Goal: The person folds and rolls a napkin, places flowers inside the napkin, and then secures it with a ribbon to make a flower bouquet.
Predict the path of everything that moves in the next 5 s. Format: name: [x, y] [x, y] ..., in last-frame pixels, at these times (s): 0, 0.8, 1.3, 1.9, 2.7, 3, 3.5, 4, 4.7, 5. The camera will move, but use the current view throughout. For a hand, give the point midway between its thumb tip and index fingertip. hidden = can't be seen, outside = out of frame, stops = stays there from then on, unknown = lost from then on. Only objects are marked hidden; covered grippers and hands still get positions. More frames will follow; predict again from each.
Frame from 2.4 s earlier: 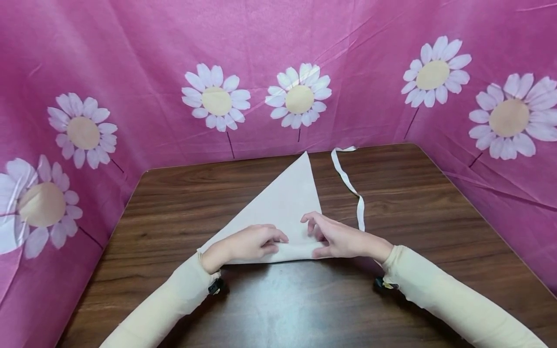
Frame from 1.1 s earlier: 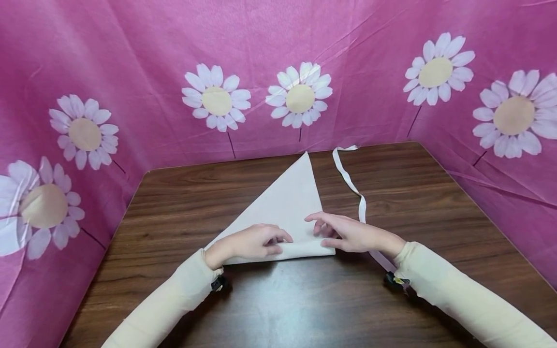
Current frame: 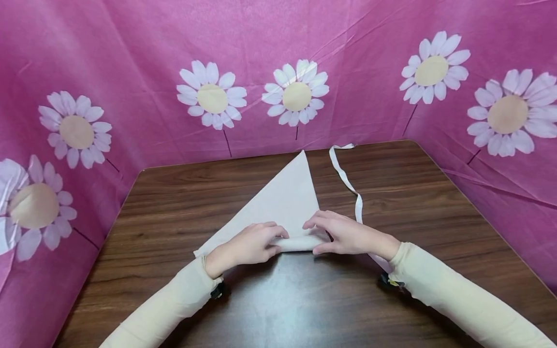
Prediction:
left hand: [289, 247] [293, 247] [292, 243] [291, 238] [288, 232] stops
right hand: [315, 242] [312, 236] [312, 230] [313, 236] [320, 218] [320, 215] [315, 226] [315, 221] [312, 228] [311, 229]

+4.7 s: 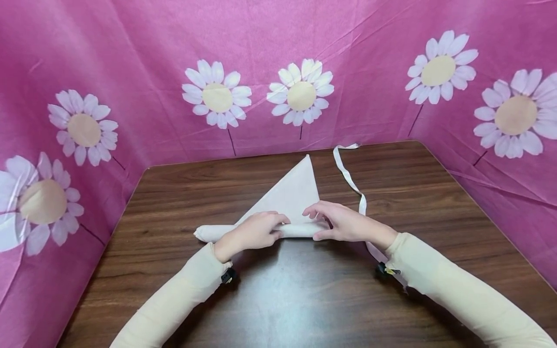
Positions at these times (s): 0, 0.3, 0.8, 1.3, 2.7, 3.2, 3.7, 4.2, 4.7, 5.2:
white cloth napkin: [284, 208] [284, 207] [286, 207] [286, 206] [289, 209] [289, 208] [288, 211] [289, 211] [293, 216] [291, 223]
right hand: [315, 228] [315, 229] [317, 222] [319, 214] [322, 223] [321, 216] [321, 216] [319, 219] [315, 223] [315, 231]

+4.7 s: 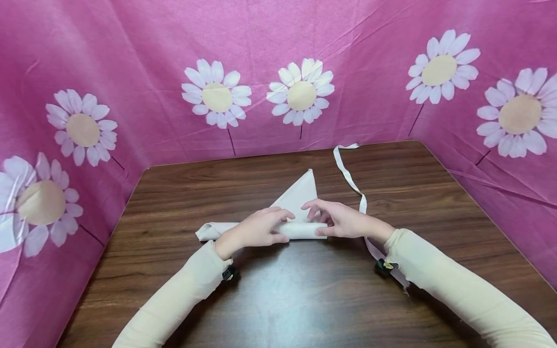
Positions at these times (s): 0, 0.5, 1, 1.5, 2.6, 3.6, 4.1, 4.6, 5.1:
white cloth napkin: [293, 217] [291, 224] [288, 229] [286, 233] [286, 230] [285, 230] [283, 231] stops
right hand: [315, 224] [315, 231] [312, 232] [312, 227] [310, 229] [313, 240] [313, 233] [312, 223] [318, 235]

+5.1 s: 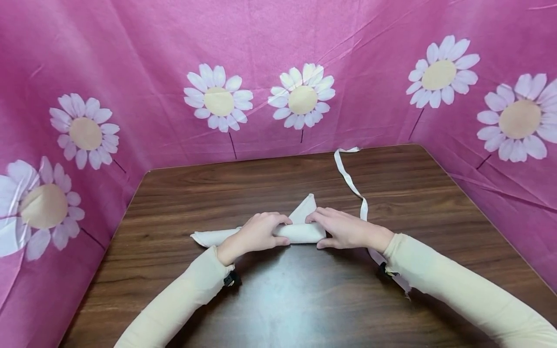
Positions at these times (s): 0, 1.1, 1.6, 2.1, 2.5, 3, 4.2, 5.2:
white cloth napkin: [282, 232] [282, 231] [281, 229] [278, 226] [278, 228] [278, 227] [278, 231] [271, 227]
right hand: [319, 238] [315, 221] [314, 233] [313, 226] [312, 227] [311, 237] [312, 226] [316, 225]

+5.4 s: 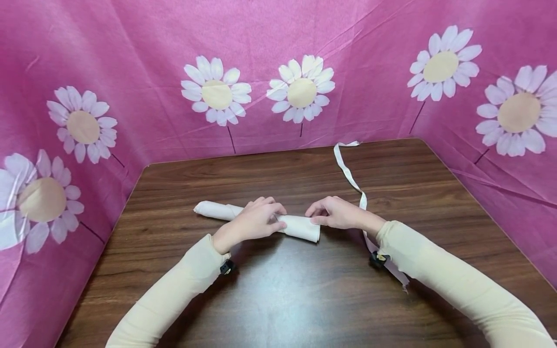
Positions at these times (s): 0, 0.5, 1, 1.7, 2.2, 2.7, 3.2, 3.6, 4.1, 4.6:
white cloth napkin: [270, 221] [270, 223] [262, 221] [273, 219] [283, 219] [293, 215] stops
left hand: [291, 223] [280, 222] [262, 233] [269, 227] [276, 220] [289, 212] [293, 217] stops
right hand: [315, 221] [311, 212] [286, 215] [287, 223] [292, 219] [302, 210] [306, 206] [303, 205] [304, 205] [310, 212]

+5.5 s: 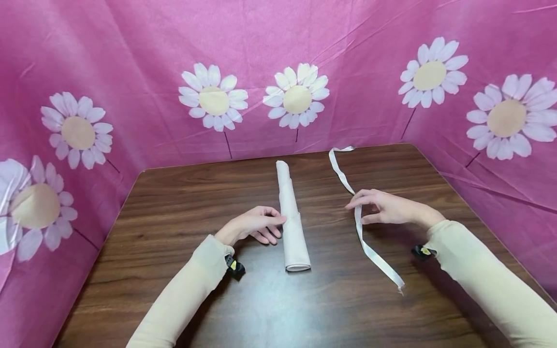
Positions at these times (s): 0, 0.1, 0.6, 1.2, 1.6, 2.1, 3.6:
white satin ribbon: [358, 212] [358, 212] [356, 214] [353, 220] [341, 207] [302, 183] [290, 195]
left hand: [289, 223] [289, 223] [289, 224] [289, 224] [288, 220] [299, 193] [286, 195]
right hand: [361, 217] [361, 217] [357, 221] [359, 223] [349, 210] [311, 183] [298, 196]

